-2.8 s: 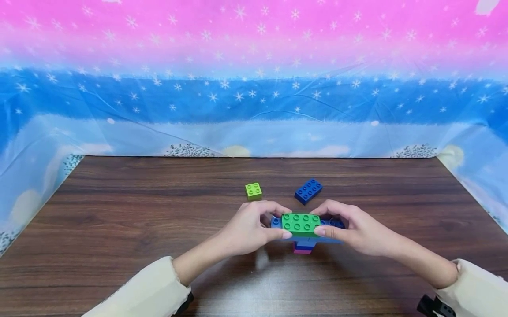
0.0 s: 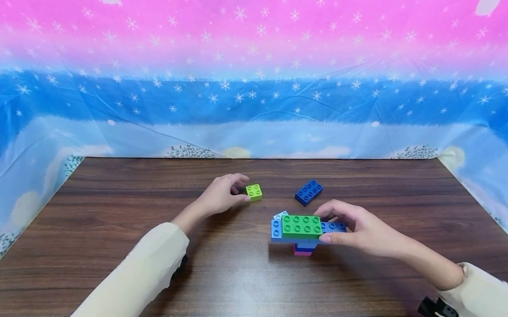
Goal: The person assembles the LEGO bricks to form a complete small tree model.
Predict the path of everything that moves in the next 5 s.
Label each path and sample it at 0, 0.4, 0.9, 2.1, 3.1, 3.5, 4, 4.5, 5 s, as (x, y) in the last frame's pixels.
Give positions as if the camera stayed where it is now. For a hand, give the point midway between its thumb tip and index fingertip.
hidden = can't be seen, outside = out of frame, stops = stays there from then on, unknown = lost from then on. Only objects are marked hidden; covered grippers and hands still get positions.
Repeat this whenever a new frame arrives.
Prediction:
lime green square brick: (254, 192) (254, 192) (254, 192) (253, 192) (323, 214) (331, 222) (330, 226) stops
left hand: (246, 186) (248, 188) (248, 188) (247, 190) (311, 212) (319, 219) (318, 224) stops
right hand: (311, 224) (312, 223) (313, 223) (330, 230) (330, 230) (329, 230) (330, 230) (330, 230) (328, 226)

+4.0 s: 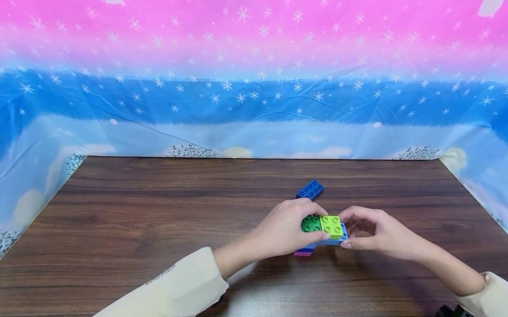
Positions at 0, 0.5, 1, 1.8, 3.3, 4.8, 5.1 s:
dark blue rectangular brick: (310, 190) (310, 190) (310, 190) (310, 190) (310, 190) (338, 195) (325, 219)
left hand: (319, 224) (320, 225) (319, 225) (320, 225) (303, 225) stops
right hand: (331, 231) (332, 231) (330, 227) (330, 227) (330, 201) (337, 195) (328, 217)

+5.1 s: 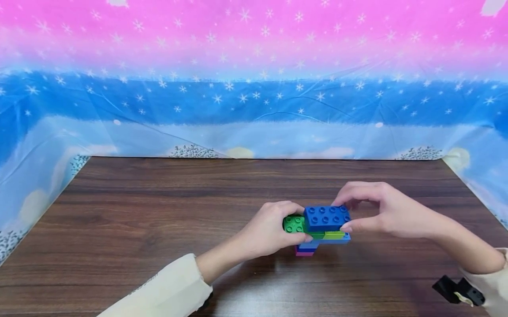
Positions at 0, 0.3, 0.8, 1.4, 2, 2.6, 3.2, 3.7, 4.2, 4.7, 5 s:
dark blue rectangular brick: (327, 217) (318, 220) stops
right hand: (330, 217) (320, 220) (317, 219) (317, 219) (320, 218) stops

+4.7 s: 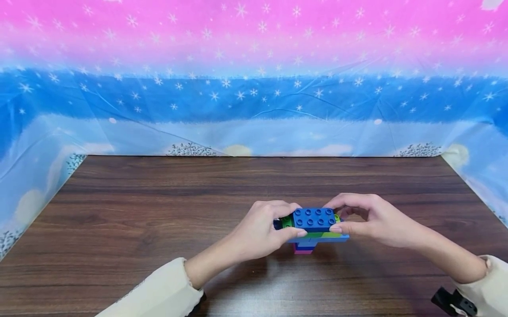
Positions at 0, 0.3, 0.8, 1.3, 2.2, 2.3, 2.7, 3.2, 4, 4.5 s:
pale blue square brick: hidden hidden (282, 214) (282, 214) (281, 214) (279, 213) (269, 195) (307, 198) (315, 214) (316, 214)
left hand: (299, 217) (298, 218) (271, 198) (276, 208) (278, 210) (276, 209) (265, 192) (299, 195) (309, 212) (309, 211)

